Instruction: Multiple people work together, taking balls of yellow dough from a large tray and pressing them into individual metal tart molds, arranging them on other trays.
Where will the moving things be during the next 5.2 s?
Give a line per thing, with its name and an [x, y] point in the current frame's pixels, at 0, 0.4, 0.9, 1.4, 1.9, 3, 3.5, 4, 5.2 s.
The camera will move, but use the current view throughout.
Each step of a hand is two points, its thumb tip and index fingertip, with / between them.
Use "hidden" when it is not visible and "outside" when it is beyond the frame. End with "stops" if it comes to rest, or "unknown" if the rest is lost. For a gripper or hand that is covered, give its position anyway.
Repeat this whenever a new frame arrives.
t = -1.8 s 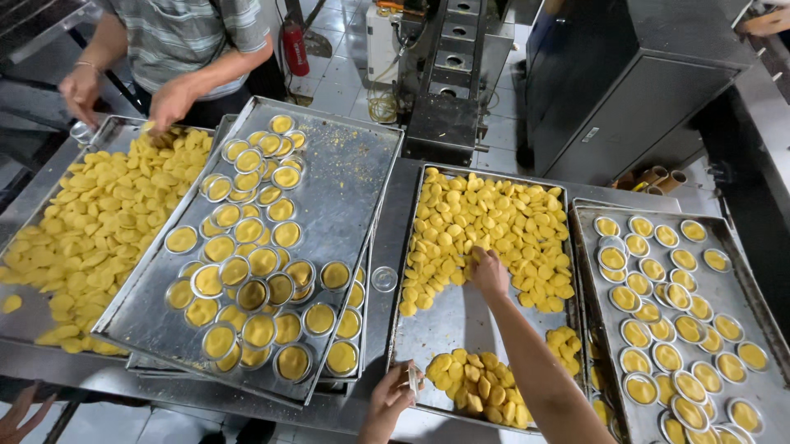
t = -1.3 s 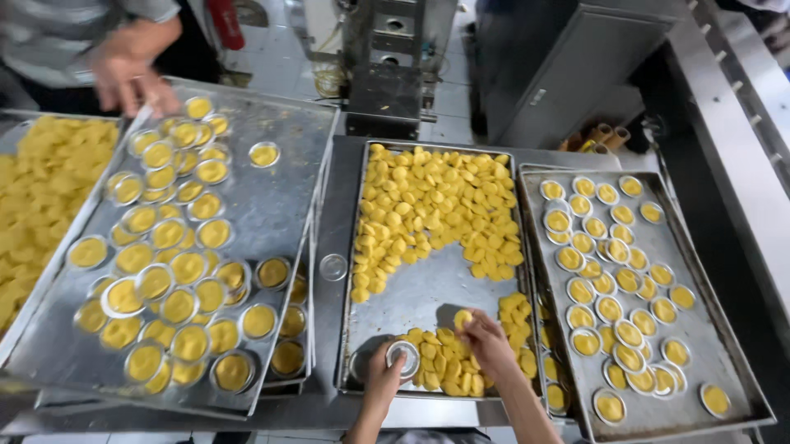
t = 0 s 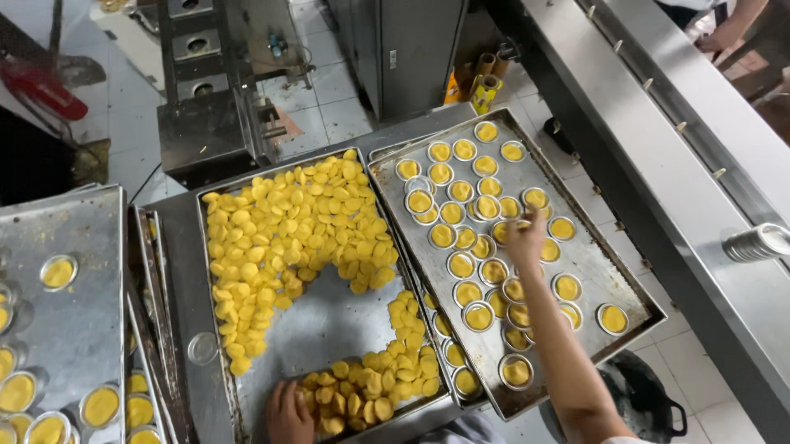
metal tart mold: [274, 430] [278, 427] [284, 424] [279, 432] [261, 431] [371, 390] [484, 264] hidden hidden
yellow dough piece: hidden hidden [398, 304] [429, 319] [419, 335] [378, 376] [489, 255] hidden hidden
metal tart mold: hidden hidden hidden hidden hidden outside outside outside [356, 374]
left hand: [298, 392]/[294, 381] [284, 408]/[278, 394] [301, 419]/[286, 405] [304, 432]/[281, 404] [289, 420]/[248, 404] [378, 379]/[382, 371] [310, 407]/[300, 383] [295, 429]/[273, 406] [357, 366]/[364, 355]
right hand: [510, 219]/[525, 204] [380, 290]/[382, 263] [410, 312]/[403, 297] [428, 327]/[432, 314] [416, 339]/[409, 330] [379, 379]/[380, 357] [498, 266]/[498, 261] [406, 301]/[407, 269] [390, 358]/[383, 330]

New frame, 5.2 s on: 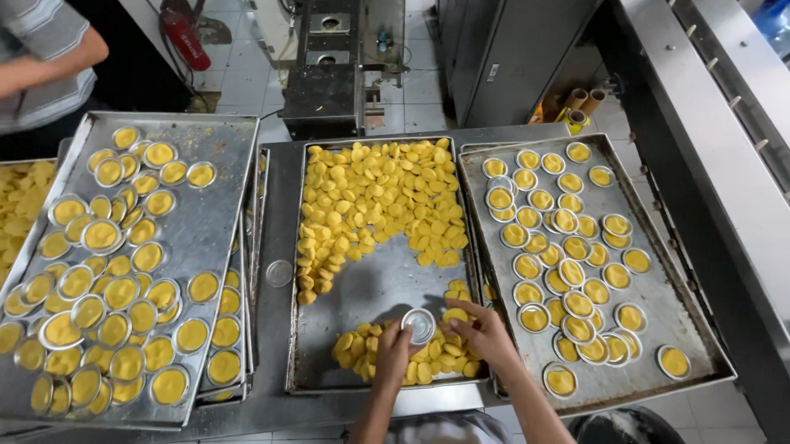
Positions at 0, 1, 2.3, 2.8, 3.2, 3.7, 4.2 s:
metal tart mold: [418, 326] [560, 242] hidden hidden hidden hidden hidden
yellow dough piece: [454, 317] [557, 240] hidden hidden hidden hidden hidden
yellow dough piece: hidden hidden hidden [465, 256] [472, 269] [478, 279] [466, 256]
left hand: [410, 328]/[417, 322] [419, 340]/[409, 326] [346, 354]/[346, 336] [340, 380]/[329, 367] [337, 404]/[325, 394] [333, 387]/[321, 375] [300, 356]/[299, 339]
right hand: [450, 322]/[446, 298] [561, 242]/[562, 242] [442, 275]/[443, 255] [468, 268]/[471, 265] [466, 274]/[463, 264] [469, 280]/[466, 277] [450, 265]/[453, 250]

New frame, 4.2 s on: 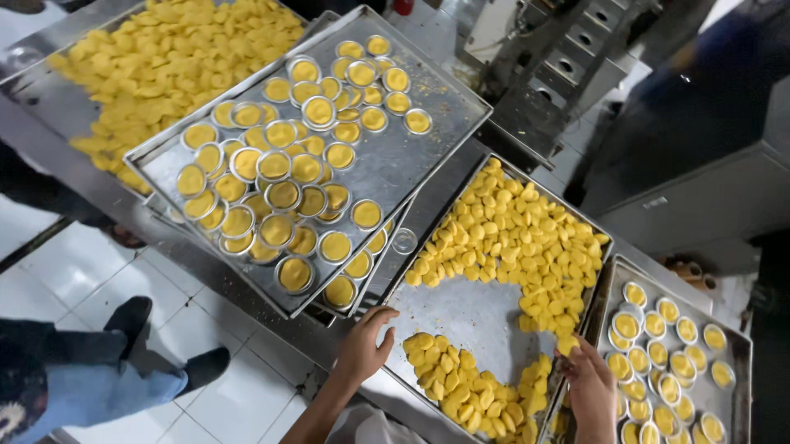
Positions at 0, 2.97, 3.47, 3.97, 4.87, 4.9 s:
stack of metal tart molds: hidden outside outside outside [448, 317] [448, 316]
yellow dough piece: [568, 345] [521, 340] stops
right hand: [567, 349]/[571, 335] outside outside unknown

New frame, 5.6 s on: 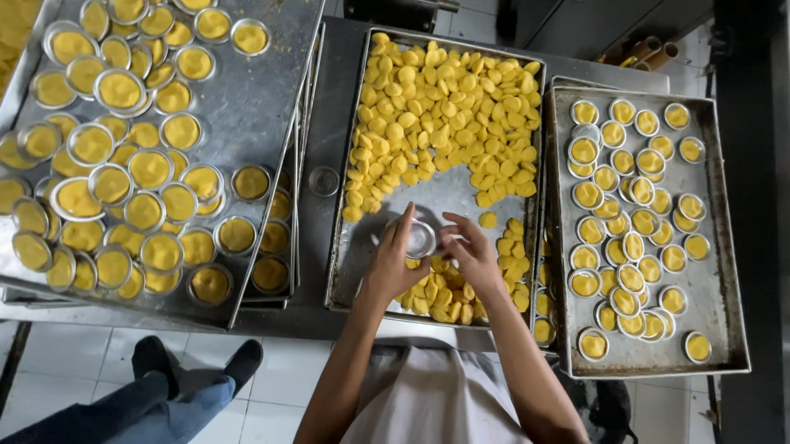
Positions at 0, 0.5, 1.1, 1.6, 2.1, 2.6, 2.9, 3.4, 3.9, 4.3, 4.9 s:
stack of metal tart molds: [417, 239] [408, 236] [428, 228] [407, 233] [397, 230] [409, 235] stops
yellow dough piece: [488, 221] [488, 221] [488, 221] [488, 221] [478, 239] [476, 267] [507, 302] [597, 200] [586, 175] stops
metal tart mold: hidden hidden hidden hidden hidden [469, 260] [506, 303] [597, 200] [586, 175] stops
metal tart mold: hidden hidden hidden hidden hidden hidden hidden hidden hidden [380, 257] [424, 274]
yellow dough piece: hidden hidden hidden hidden hidden hidden hidden hidden hidden [424, 167] [460, 213]
left hand: [428, 261]/[416, 207] [480, 307]/[473, 247] [435, 255]/[420, 226] [423, 253]/[401, 216] [421, 245]/[392, 211] [461, 261]/[465, 263] [511, 292]/[509, 302] [430, 258]/[419, 227] [416, 246]/[395, 215] [387, 263]/[380, 239] [433, 267]/[422, 247]
right hand: [442, 241]/[446, 217] [468, 298]/[467, 280] [440, 224]/[435, 209] [420, 183]/[431, 163] [470, 242]/[472, 229] [470, 275]/[481, 262] [505, 310]/[508, 283] [604, 207]/[617, 197] [442, 209]/[437, 186] [416, 184]/[422, 166] [463, 231]/[461, 211]

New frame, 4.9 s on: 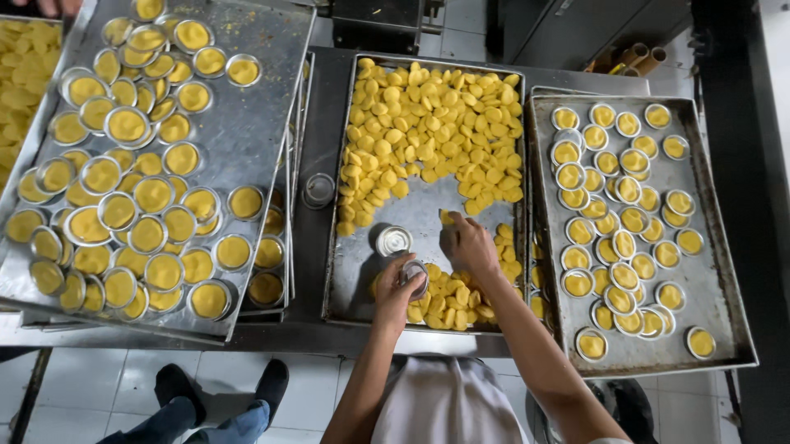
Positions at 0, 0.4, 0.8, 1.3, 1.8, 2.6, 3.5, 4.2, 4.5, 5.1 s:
metal tart mold: [413, 279] [452, 270] [480, 286] [570, 234] [595, 207] stops
yellow dough piece: [447, 218] [477, 269] [480, 291] [568, 234] [595, 207] stops
metal tart mold: hidden hidden hidden hidden hidden [458, 278] [651, 216] [631, 214] stops
yellow dough piece: hidden [458, 223] [458, 223] [458, 223] [454, 221] [462, 278] [651, 216] [631, 214] stops
metal tart mold: hidden hidden hidden hidden hidden hidden hidden hidden [412, 251] [475, 278]
yellow dough piece: hidden hidden hidden hidden hidden hidden hidden [498, 224] [493, 231] [475, 283]
left hand: [423, 272]/[411, 253] [441, 266]/[443, 253] [483, 279]/[477, 264] [426, 262]/[411, 231] [407, 253]/[390, 215] [471, 269]/[464, 280] [403, 245]/[376, 210] [428, 264]/[405, 224] [415, 258]/[409, 238] [484, 270]/[479, 282]
right hand: [452, 236]/[449, 217] [477, 275]/[481, 255] [484, 290]/[493, 263] [576, 245]/[580, 230] [462, 235]/[468, 206] [457, 284]/[462, 272] [654, 207]/[660, 205] [491, 233]/[497, 222] [490, 236]/[492, 222] [475, 283]/[489, 261]

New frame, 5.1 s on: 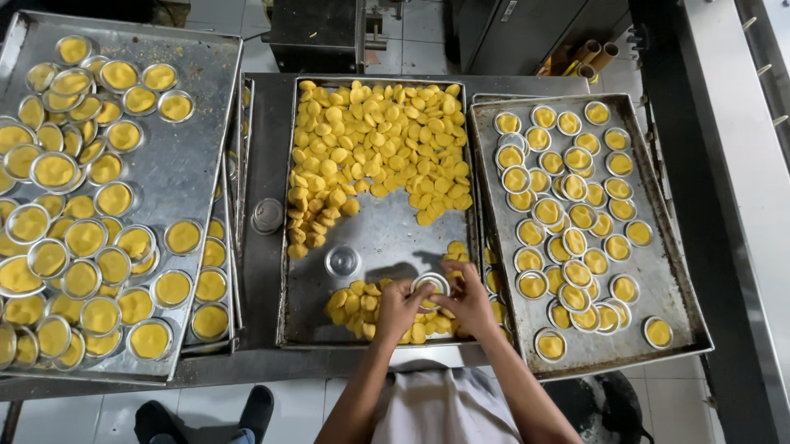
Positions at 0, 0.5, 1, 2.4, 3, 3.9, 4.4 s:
metal tart mold: [430, 290] [524, 222] [510, 220] stops
yellow dough piece: [430, 295] [524, 222] [510, 220] stops
metal tart mold: hidden hidden hidden [337, 298] [520, 297] [646, 257] [646, 257]
yellow dough piece: hidden hidden hidden [337, 294] [520, 298] [646, 257] [646, 257]
left hand: [435, 282]/[431, 294] [376, 257]/[349, 230] [359, 264]/[325, 245] [378, 287]/[381, 290] [460, 320]/[461, 293] [373, 268]/[336, 245] [343, 303]/[344, 291]
right hand: [428, 295]/[441, 272] [535, 233]/[536, 217] [441, 232]/[436, 207] [390, 301]/[391, 279] [482, 304]/[489, 309] [463, 230]/[457, 216] [343, 213]/[353, 200]

